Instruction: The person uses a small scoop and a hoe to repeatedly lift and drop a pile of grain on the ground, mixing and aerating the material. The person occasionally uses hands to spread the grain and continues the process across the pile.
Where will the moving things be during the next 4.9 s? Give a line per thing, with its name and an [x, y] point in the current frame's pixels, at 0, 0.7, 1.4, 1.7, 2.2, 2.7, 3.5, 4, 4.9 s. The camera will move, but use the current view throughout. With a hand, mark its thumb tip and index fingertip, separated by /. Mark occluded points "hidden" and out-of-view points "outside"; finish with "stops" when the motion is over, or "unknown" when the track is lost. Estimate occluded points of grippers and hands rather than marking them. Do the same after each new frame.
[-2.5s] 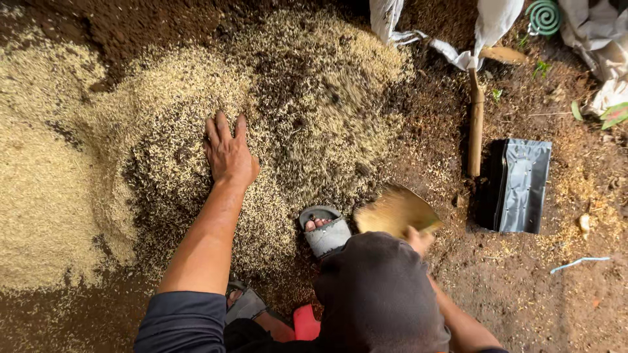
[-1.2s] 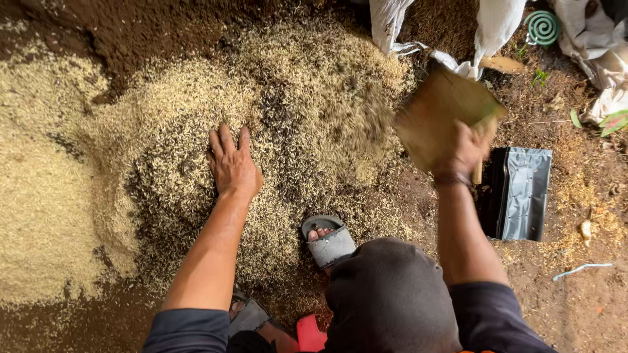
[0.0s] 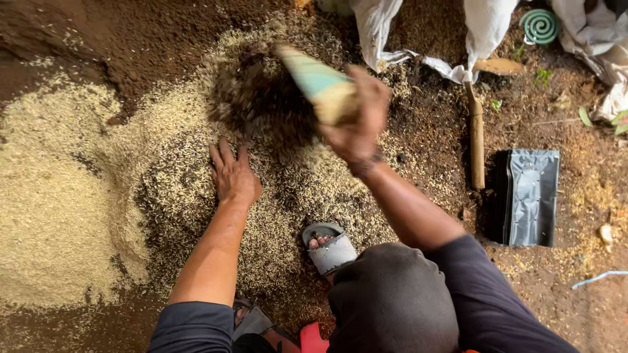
worn green and tan plastic scoop: [319, 83] [360, 100] [347, 98] [467, 162] [345, 77] [449, 119] [319, 76] [400, 205] [129, 109]
left hand: [245, 184]/[240, 147] [244, 182]/[242, 158] [249, 184]/[246, 152] [248, 183]/[246, 152] [250, 186]/[243, 155] [257, 187]/[250, 182] [258, 186]/[251, 175] [266, 165]/[244, 154] [75, 255]/[66, 269]
right hand: [335, 108]/[361, 76] [357, 114]/[388, 77] [363, 120]/[371, 85] [476, 156]/[488, 149] [350, 98]/[373, 55] [453, 120]/[482, 120] [339, 92]/[366, 45] [415, 203]/[423, 200] [157, 113]/[109, 78]

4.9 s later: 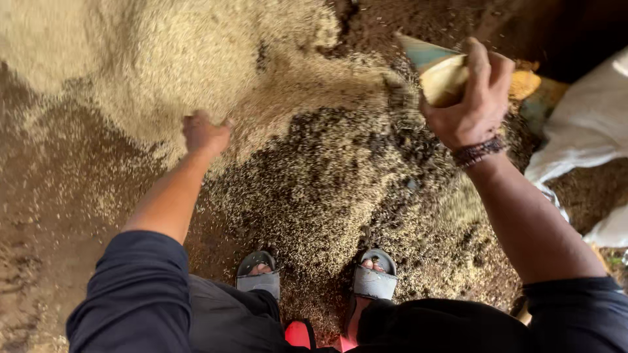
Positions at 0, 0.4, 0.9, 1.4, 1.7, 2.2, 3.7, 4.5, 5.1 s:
worn green and tan plastic scoop: [437, 71] [268, 46] [240, 107] [425, 57] [543, 98] [548, 277] [502, 302] [506, 139] [527, 281]
left hand: [233, 121]/[211, 124] [232, 149]/[186, 147] [269, 116]/[245, 111] [401, 98]/[380, 86] [501, 134]/[491, 107] [487, 133]/[467, 101] [450, 235]/[409, 200] [431, 152]/[381, 161] [378, 148]/[344, 121]
right hand: [437, 87]/[476, 47] [272, 76]/[276, 23] [255, 124]/[228, 86] [439, 83]/[447, 22] [539, 120]/[586, 62] [562, 290]/[593, 301] [516, 314]/[535, 313] [489, 159]/[557, 132] [546, 294]/[575, 294]

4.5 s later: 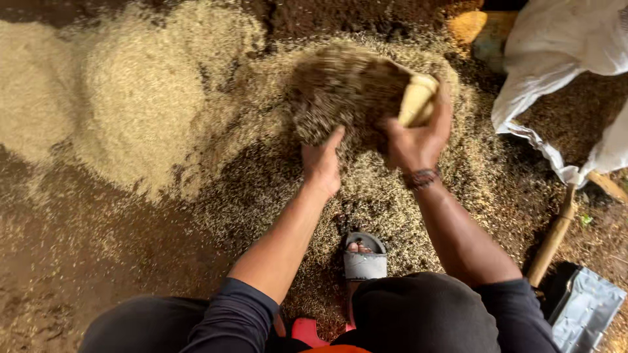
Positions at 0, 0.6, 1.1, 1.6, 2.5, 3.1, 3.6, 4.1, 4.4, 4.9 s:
worn green and tan plastic scoop: [404, 96] [489, 229] [428, 226] [417, 116] [489, 193] [472, 112] [416, 87] [461, 176] [444, 131] [480, 166]
left hand: [343, 128]/[313, 147] [291, 137]/[254, 121] [329, 178]/[282, 151] [325, 185]/[281, 154] [327, 188]/[280, 162] [325, 185]/[280, 157] [322, 180]/[282, 153] [325, 186]/[282, 156] [325, 186]/[280, 158] [319, 190]/[277, 157]
right hand: [397, 120]/[446, 76] [507, 238]/[537, 231] [436, 227]/[445, 226] [400, 131]/[447, 106] [497, 196]/[503, 193] [463, 123]/[500, 108] [412, 111]/[459, 90] [478, 181]/[491, 183] [437, 148]/[486, 137] [486, 169]/[527, 171]

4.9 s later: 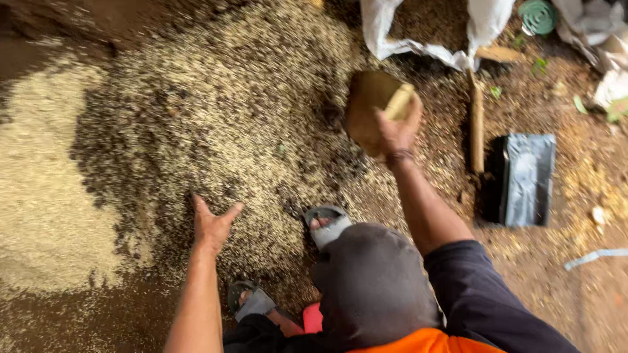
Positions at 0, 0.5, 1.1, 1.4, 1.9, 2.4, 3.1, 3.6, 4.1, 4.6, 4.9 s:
worn green and tan plastic scoop: [378, 110] [497, 211] [477, 235] [430, 154] [416, 167] [402, 180] [422, 160] [344, 153] [320, 67] [371, 179] [343, 171]
left hand: [242, 205]/[191, 193] [249, 200]/[206, 191] [245, 214]/[218, 210] [250, 215]/[248, 229] [263, 185]/[248, 184] [298, 237]/[290, 245] [326, 192]/[323, 199] [306, 172]/[311, 177] [255, 116]/[234, 124] [250, 227]/[246, 258] [260, 219]/[274, 223]
right hand: [384, 110]/[418, 96] [478, 212]/[507, 218] [472, 222]/[502, 229] [420, 172]/[455, 175] [427, 175]/[455, 172] [443, 180]/[456, 176] [437, 157]/[438, 148] [352, 148]/[360, 132] [328, 80]/[347, 37] [383, 174]/[394, 163] [349, 162]/[352, 154]

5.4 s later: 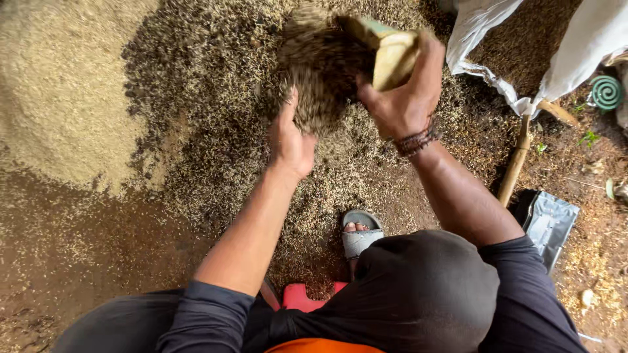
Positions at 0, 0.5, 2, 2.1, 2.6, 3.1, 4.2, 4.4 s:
worn green and tan plastic scoop: [383, 51] [407, 157] [277, 239] [264, 214] [249, 252] [189, 186] [239, 181] [257, 239]
left hand: [288, 94]/[296, 91] [318, 172]/[315, 176] [195, 155]/[191, 175] [174, 163]/[171, 180] [135, 175]/[140, 190] [173, 227]/[167, 226] [197, 180]/[199, 193] [198, 210]/[185, 216]
right hand: [377, 76]/[426, 34] [420, 153]/[441, 142] [265, 237]/[274, 212] [257, 219]/[271, 202] [235, 251]/[243, 229] [196, 193]/[204, 186] [243, 175]/[248, 160] [249, 236]/[258, 222]

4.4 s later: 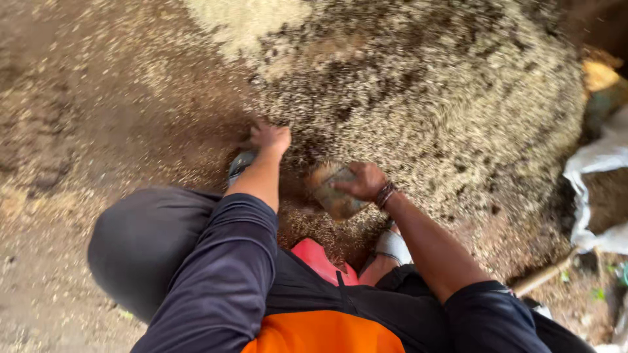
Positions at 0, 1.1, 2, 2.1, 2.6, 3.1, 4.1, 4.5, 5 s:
worn green and tan plastic scoop: [337, 189] [388, 75] [256, 60] [226, 71] [113, 132] [64, 166] [0, 130] outside [102, 22]
left hand: [286, 128]/[268, 124] [367, 68]/[361, 90] [215, 66]/[229, 84] [180, 81]/[200, 95] [58, 146]/[94, 151] outside outside outside outside
right hand: [335, 183]/[346, 176] [441, 67]/[422, 71] [283, 43]/[293, 50] [261, 51]/[262, 54] [169, 111]/[161, 116] [67, 142]/[95, 137] outside/[19, 88] [7, 171]/[27, 150] [108, 15]/[144, 14]

